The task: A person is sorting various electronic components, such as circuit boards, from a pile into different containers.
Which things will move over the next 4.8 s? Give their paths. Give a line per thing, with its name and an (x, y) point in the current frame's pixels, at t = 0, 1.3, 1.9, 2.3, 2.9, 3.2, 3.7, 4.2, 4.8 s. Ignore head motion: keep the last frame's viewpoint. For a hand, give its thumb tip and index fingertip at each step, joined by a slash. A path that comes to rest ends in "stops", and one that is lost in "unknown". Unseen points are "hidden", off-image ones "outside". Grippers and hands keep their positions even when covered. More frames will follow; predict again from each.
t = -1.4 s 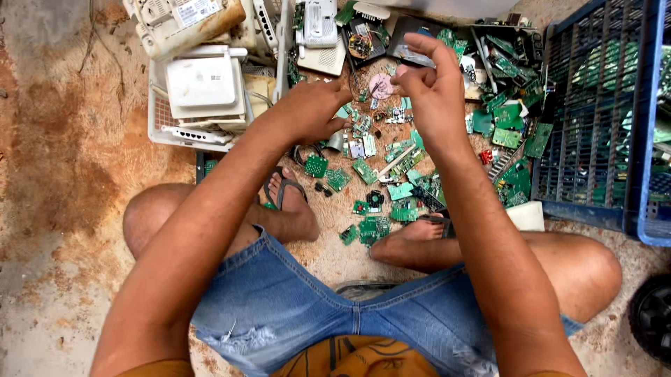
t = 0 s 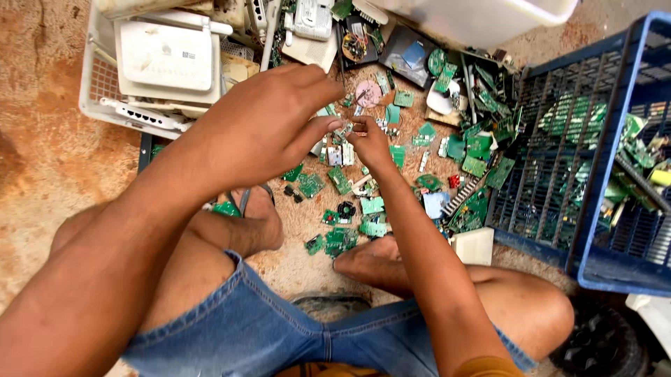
black and cream Tenda router with antennas: (361, 43) (357, 48) (362, 103) (376, 134) (444, 231) (427, 247) (418, 219) (421, 203) (424, 242)
left hand: (343, 123)/(338, 106) (306, 122)/(308, 102) (306, 94)/(325, 84) (357, 126)/(357, 83) (391, 227)/(390, 178) (381, 227)/(367, 196) (382, 221)/(375, 193) (382, 205)/(374, 174) (383, 213)/(383, 187)
right hand: (348, 132)/(352, 120) (366, 59)/(363, 62) (377, 115)/(381, 116) (397, 163)/(402, 157) (451, 249)/(443, 215) (438, 256)/(430, 227) (474, 212)/(494, 167) (428, 218)/(429, 183) (442, 211)/(434, 200)

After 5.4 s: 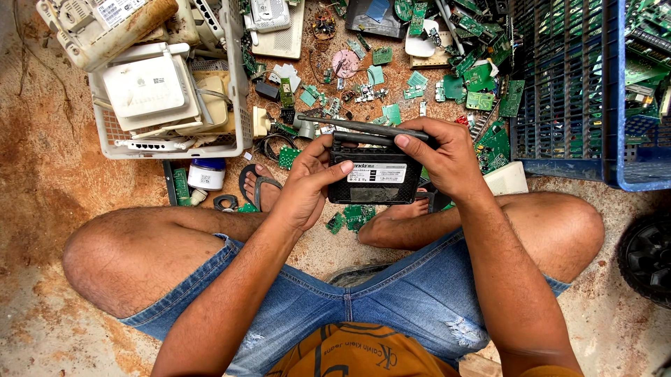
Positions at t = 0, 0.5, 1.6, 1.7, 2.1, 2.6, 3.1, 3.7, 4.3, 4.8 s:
black and cream Tenda router with antennas: (374, 171) (376, 171) (374, 167) (374, 167) (369, 151) (355, 156) (358, 154) (362, 148) stops
left hand: (352, 165)/(347, 140) (352, 164)/(347, 139) (331, 168)/(339, 133) (332, 168)/(339, 134) (369, 177)/(318, 115) (364, 192)/(343, 124) (317, 175)/(363, 131) (314, 145)/(350, 133) (306, 138)/(346, 132) (319, 143)/(325, 115)
right hand: (398, 137)/(393, 135) (398, 136)/(396, 133) (398, 133)/(398, 129) (398, 133)/(397, 128) (396, 127)/(395, 121) (422, 141)/(387, 115) (385, 144)/(393, 96) (395, 131)/(389, 109) (405, 124)/(378, 119) (401, 136)/(379, 118)

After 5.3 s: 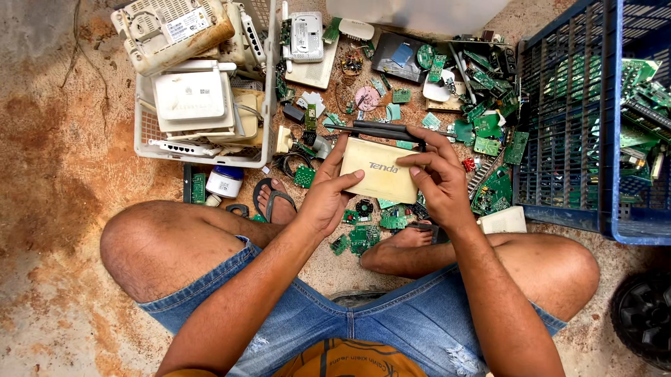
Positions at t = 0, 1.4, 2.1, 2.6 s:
black and cream Tenda router with antennas: (380, 168) (173, 131) (189, 98) (187, 98)
left hand: (359, 173)/(345, 134) (168, 143)/(120, 119) (191, 103)/(160, 97) (193, 104)/(156, 97)
right hand: (413, 166)/(399, 159) (188, 113)/(161, 106) (199, 88)/(188, 82) (203, 90)/(191, 87)

